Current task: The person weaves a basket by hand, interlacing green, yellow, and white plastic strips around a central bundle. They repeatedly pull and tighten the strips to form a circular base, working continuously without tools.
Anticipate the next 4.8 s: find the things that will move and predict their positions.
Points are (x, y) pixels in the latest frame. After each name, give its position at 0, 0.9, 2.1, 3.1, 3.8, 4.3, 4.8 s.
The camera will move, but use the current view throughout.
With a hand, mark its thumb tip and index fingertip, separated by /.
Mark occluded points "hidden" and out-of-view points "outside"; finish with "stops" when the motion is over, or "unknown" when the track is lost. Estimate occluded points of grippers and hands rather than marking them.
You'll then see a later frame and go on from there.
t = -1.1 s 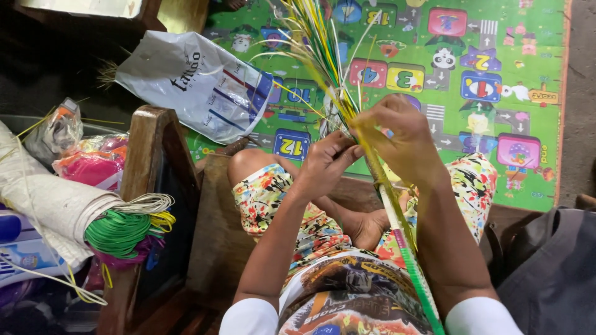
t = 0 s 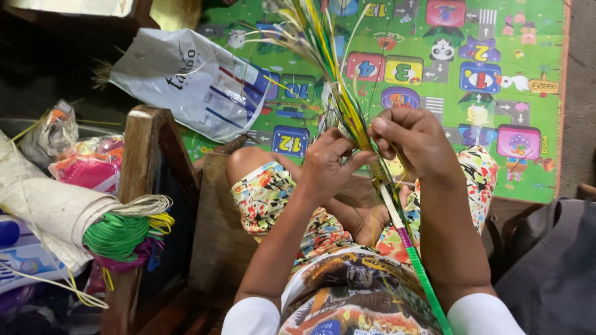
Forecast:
round woven basket piece with a bundle of green, yellow and white strips: (376, 169) (400, 140) (380, 143) (389, 149) (385, 152) (374, 155) (379, 159)
left hand: (372, 154)/(351, 157) (386, 66)/(376, 80) (377, 80)/(382, 95) (396, 106)/(386, 113) (381, 100)/(375, 116) (373, 105)/(360, 121) (375, 119)/(373, 122)
right hand: (376, 122)/(377, 136) (372, 96)/(397, 101) (406, 71)/(405, 56) (404, 62)/(402, 63) (418, 98)/(416, 94) (410, 252)/(400, 192) (382, 121)/(380, 129)

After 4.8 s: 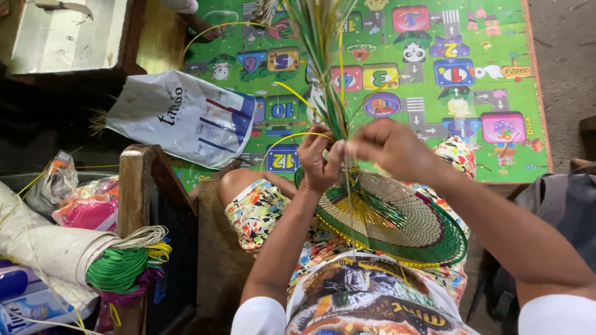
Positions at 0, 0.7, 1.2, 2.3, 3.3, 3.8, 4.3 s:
round woven basket piece with a bundle of green, yellow and white strips: (352, 180) (350, 183) (352, 183) (352, 184) (353, 180) (375, 179) (361, 183)
left hand: (343, 142)/(343, 144) (344, 138)/(339, 150) (342, 138)/(340, 147) (342, 142)/(340, 146) (354, 133)/(343, 154) (355, 152)/(356, 170) (343, 160)/(335, 180)
right hand: (346, 145)/(348, 151) (343, 128)/(343, 129) (346, 132)/(345, 130) (360, 166)/(362, 168) (330, 173)/(331, 127) (353, 179)/(362, 187) (358, 127)/(353, 128)

